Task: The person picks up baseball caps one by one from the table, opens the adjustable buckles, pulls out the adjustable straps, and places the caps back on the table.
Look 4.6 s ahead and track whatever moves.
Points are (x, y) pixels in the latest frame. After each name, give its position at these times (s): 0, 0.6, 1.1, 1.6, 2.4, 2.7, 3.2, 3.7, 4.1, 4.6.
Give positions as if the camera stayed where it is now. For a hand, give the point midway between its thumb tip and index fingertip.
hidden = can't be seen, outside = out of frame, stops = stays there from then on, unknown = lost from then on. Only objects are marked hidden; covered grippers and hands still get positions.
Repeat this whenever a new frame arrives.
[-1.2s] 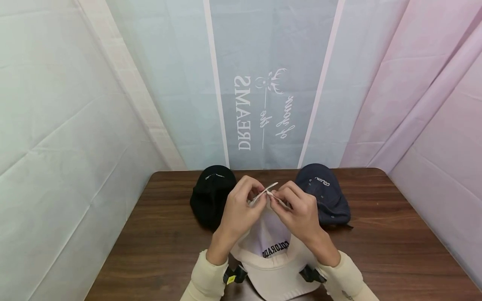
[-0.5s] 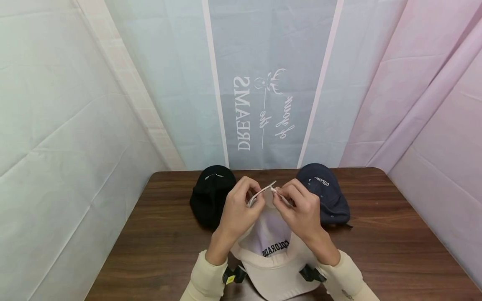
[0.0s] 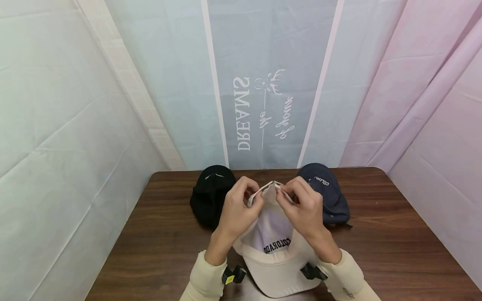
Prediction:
white Colorado baseball cap: (275, 241) (275, 242) (275, 245) (270, 241) (263, 215) (262, 203) (263, 181) (262, 193) (261, 197) (260, 198)
left hand: (264, 194) (266, 196) (264, 201) (256, 192) (246, 178) (247, 175) (248, 184) (254, 204) (260, 213) (265, 218)
right hand: (286, 192) (287, 191) (286, 194) (280, 199) (291, 214) (294, 209) (298, 196) (296, 192) (291, 196) (288, 197)

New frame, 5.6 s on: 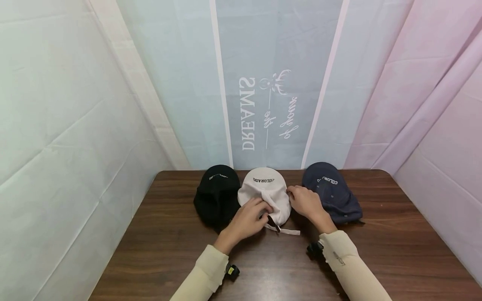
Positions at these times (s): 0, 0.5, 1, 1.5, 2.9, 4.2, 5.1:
navy blue baseball cap: (331, 194) (331, 194) (331, 194) (331, 194) (324, 193) (320, 197) (317, 197)
left hand: (273, 216) (271, 209) (280, 208) (296, 211) (323, 219) (324, 211) (326, 213)
right hand: (292, 195) (292, 196) (296, 197) (310, 198) (344, 215) (339, 190) (333, 188)

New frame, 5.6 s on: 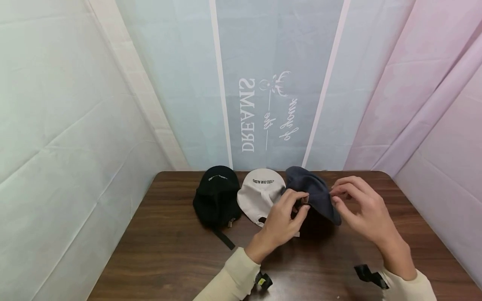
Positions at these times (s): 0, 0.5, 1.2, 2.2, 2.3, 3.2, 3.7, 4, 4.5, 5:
navy blue baseball cap: (313, 195) (308, 194) (302, 194) (304, 197) (305, 197) (306, 195) (305, 189) (305, 189) (306, 192) (308, 194)
left hand: (314, 203) (313, 202) (309, 204) (307, 206) (308, 205) (299, 197) (300, 191) (301, 192) (301, 195) (303, 207)
right hand: (337, 197) (320, 202) (313, 204) (316, 211) (318, 211) (323, 210) (317, 198) (311, 200) (307, 202) (310, 208)

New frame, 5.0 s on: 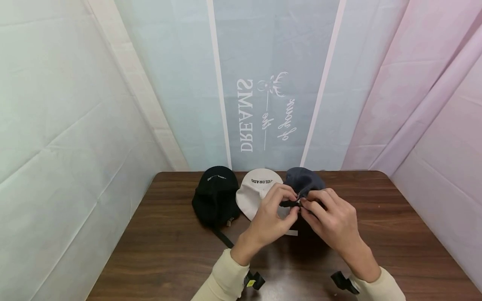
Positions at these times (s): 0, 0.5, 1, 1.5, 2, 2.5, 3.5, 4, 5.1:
left hand: (301, 206) (296, 206) (292, 204) (299, 204) (297, 205) (294, 206) (284, 205) (275, 197) (280, 195)
right hand: (308, 206) (311, 206) (315, 204) (311, 204) (307, 206) (311, 205) (316, 204) (316, 199) (309, 207)

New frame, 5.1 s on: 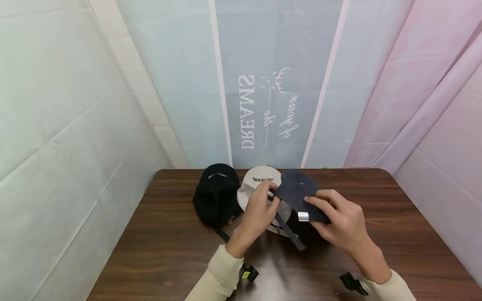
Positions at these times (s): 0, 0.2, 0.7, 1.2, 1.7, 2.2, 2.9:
navy blue baseball cap: (303, 196) (304, 198) (312, 196) (315, 197) (315, 195) (314, 195) (314, 199)
left hand: (283, 194) (282, 194) (289, 200) (300, 210) (306, 214) (307, 217) (307, 225)
right hand: (313, 206) (319, 202) (346, 201) (347, 200) (346, 199) (343, 199) (344, 205)

